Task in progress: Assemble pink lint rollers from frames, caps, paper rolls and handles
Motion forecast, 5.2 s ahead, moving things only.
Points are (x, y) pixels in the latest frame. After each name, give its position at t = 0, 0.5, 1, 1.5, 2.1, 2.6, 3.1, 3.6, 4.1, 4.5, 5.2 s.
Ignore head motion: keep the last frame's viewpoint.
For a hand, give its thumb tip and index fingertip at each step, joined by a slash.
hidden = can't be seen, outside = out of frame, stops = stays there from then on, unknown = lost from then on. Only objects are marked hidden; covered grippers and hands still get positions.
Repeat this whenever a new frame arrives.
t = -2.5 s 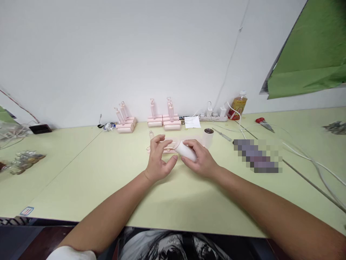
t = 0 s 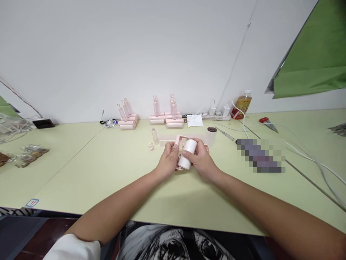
white paper roll with pink end caps: (187, 154) (186, 153) (186, 154) (185, 161) (186, 164) (183, 165) (181, 160) (185, 155) (184, 157) (184, 160) (184, 162)
pink lint roller frame: (179, 151) (177, 150) (178, 154) (180, 166) (182, 171) (179, 171) (175, 162) (179, 158) (180, 161) (180, 165) (183, 171)
left hand: (178, 143)/(178, 148) (174, 144)/(177, 146) (180, 149)/(182, 147) (180, 152)/(183, 150) (178, 151)/(176, 157) (179, 154)/(174, 156) (185, 166)/(181, 155) (168, 141)/(166, 135) (157, 139)/(150, 132) (160, 138)/(152, 132) (158, 139)/(156, 140)
right hand: (182, 150)/(188, 142) (180, 153)/(188, 139) (182, 162)/(188, 134) (182, 169)/(179, 143) (188, 172)/(176, 154) (185, 176)/(172, 151) (179, 172)/(176, 144) (180, 160)/(182, 141) (180, 160)/(180, 150) (180, 162)/(179, 155) (182, 165)/(183, 164)

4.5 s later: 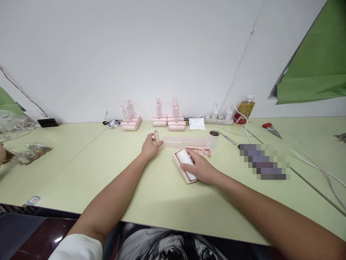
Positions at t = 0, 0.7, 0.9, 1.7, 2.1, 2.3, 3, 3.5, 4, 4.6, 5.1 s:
pink lint roller frame: (182, 168) (185, 174) (186, 176) (189, 175) stops
translucent pink handle: (157, 137) (156, 136) (151, 136) (207, 155) (197, 161) (195, 157) (190, 151) (185, 159) (185, 165) (188, 164) (183, 164)
pink heart-loop handle cap: hidden hidden (150, 144) (174, 162) (179, 161) (179, 159) (176, 153) (170, 159) hidden hidden hidden
left hand: (162, 141)/(154, 134) (159, 141)/(158, 143) (154, 142)/(152, 142) (181, 149)/(176, 149) (183, 147)/(179, 150) (183, 147)/(181, 152) (182, 158)/(182, 153) (175, 164)/(172, 162) (169, 164)/(168, 166) (169, 163)/(169, 167) (182, 167)/(180, 165)
right hand: (181, 165)/(181, 158) (183, 169)/(185, 168) (184, 169)/(185, 167) (188, 158)/(183, 150) (185, 166)/(181, 160) (186, 161)/(180, 156) (195, 148)/(189, 150) (186, 162)/(183, 165) (183, 172)/(176, 163) (182, 171)/(175, 162) (187, 161)/(189, 161)

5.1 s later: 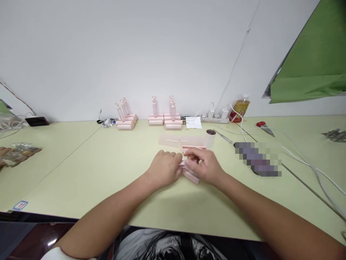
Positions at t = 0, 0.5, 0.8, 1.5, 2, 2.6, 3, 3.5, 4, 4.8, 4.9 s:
white paper roll with pink end caps: (190, 171) (184, 165) (193, 151) (202, 148) (197, 152) (192, 154) (182, 134) (193, 131) (178, 137) (169, 144) (170, 145)
pink lint roller frame: (189, 176) (181, 172) (188, 156) (195, 150) (190, 156) (187, 159) (179, 142) (192, 140) (179, 144) (173, 151) (173, 151)
translucent pink handle: (181, 165) (175, 148) (175, 146) (185, 156) (181, 159) (181, 162) (176, 154) (193, 156) (190, 164) (185, 168) (186, 168)
translucent roller cover: (170, 140) (170, 140) (170, 140) (170, 140) (170, 140) (170, 140) (172, 142) (174, 143) (165, 132) (165, 138) (165, 138)
left hand: (179, 167)/(177, 164) (179, 152)/(170, 156) (176, 151)/(174, 153) (182, 162)/(183, 165) (181, 162)/(178, 167) (180, 163)/(174, 169) (173, 148)/(176, 153) (177, 144)/(179, 145) (164, 135)/(161, 137) (161, 143)/(166, 138) (162, 143)/(166, 138)
right hand: (185, 160)/(186, 160) (182, 173)/(181, 163) (189, 154)/(185, 147) (197, 147)/(194, 143) (191, 152)/(190, 149) (186, 156)/(187, 153) (196, 145)/(182, 141) (182, 158)/(181, 152) (178, 164)/(175, 159) (177, 164)/(174, 164) (177, 164)/(174, 164)

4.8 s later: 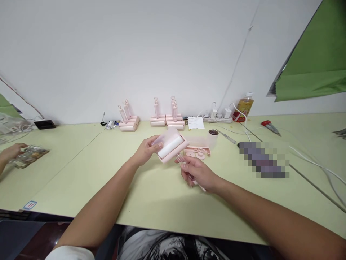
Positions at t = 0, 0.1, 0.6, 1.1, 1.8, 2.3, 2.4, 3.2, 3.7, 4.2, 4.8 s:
white paper roll with pink end caps: (171, 145) (171, 145) (183, 142) hidden hidden hidden hidden hidden hidden hidden hidden
pink lint roller frame: (175, 152) (175, 152) (185, 149) (177, 143) (158, 127) stops
translucent pink handle: (187, 169) (187, 169) (194, 168) (170, 152) (155, 116) (156, 114) stops
pink heart-loop handle cap: (203, 188) (204, 188) (202, 184) (165, 161) (154, 108) (155, 105) stops
translucent roller cover: (167, 139) (167, 139) (182, 140) (178, 139) hidden hidden hidden hidden hidden hidden hidden
translucent pink handle: hidden hidden hidden hidden hidden hidden hidden hidden (218, 127) (184, 161) (181, 158)
left hand: (163, 143)/(167, 138) (164, 144)/(168, 139) (176, 163)/(176, 140) (171, 147)/(171, 137) (154, 131)/(154, 125) (156, 126)/(150, 120) (160, 125)/(156, 121) (178, 158)/(177, 159) (179, 157)/(179, 158) (190, 165)/(191, 154) (183, 163)/(182, 160)
right hand: (179, 165)/(176, 165) (180, 165)/(176, 165) (185, 154)/(181, 158) (179, 166)/(176, 170) (175, 172)/(173, 174) (175, 174)/(173, 175) (175, 174)/(173, 175) (206, 137)/(207, 130) (226, 126)/(220, 120) (193, 146)/(190, 144) (196, 144)/(200, 150)

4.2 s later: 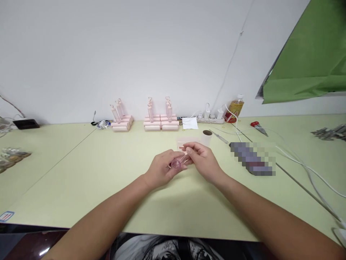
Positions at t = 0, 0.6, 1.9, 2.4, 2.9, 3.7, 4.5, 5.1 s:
translucent pink handle: (179, 162) (176, 159) (171, 166) (169, 162) (170, 159) (168, 168) (165, 168) (165, 168)
pink heart-loop handle cap: (193, 150) (190, 149) (184, 166) (182, 162) (181, 157) (180, 169) stops
white paper roll with cardboard core: (207, 139) (207, 139) (207, 139) (207, 139) (207, 139) (207, 138) (208, 132) (193, 139)
pink round end cap: (185, 154) (185, 154) (185, 154) (185, 154) (185, 154) (185, 154) (180, 149) (177, 146)
left hand: (185, 166)/(185, 154) (178, 164)/(177, 161) (177, 171)/(173, 168) (176, 167)/(167, 168) (174, 162)/(168, 165) (175, 167)/(171, 164) (188, 162)/(183, 156) (178, 149)/(175, 146)
right hand: (188, 146)/(185, 145) (191, 144)/(195, 151) (181, 169)/(192, 177) (177, 165)/(181, 172) (180, 153)/(184, 166) (205, 139)/(203, 135) (210, 131)/(212, 129) (200, 138)/(206, 133)

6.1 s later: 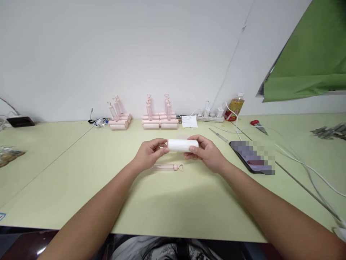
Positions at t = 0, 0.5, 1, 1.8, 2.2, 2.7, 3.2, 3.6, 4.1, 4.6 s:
white paper roll with cardboard core: (183, 146) (166, 146) (163, 143) (164, 143) (164, 143) (167, 145) (170, 146) (170, 145) (167, 140) (164, 140)
pink round end cap: hidden hidden hidden hidden (194, 164) (186, 150) (184, 147) (183, 146) (179, 139) (178, 141)
left hand: (168, 149)/(168, 142) (161, 137)/(160, 138) (154, 132)/(158, 136) (155, 133)/(158, 137) (156, 135)/(159, 139) (159, 137)/(160, 140) (162, 138)/(163, 142) (162, 138)/(163, 142) (157, 134)/(161, 142) (157, 134)/(158, 138)
right hand: (188, 148)/(188, 142) (189, 151)/(189, 153) (189, 160)/(190, 161) (182, 161)/(178, 154) (194, 167)/(191, 162) (186, 154)/(184, 151) (183, 153)/(183, 144) (183, 153)/(182, 144) (183, 158)/(185, 138) (195, 144)/(192, 135)

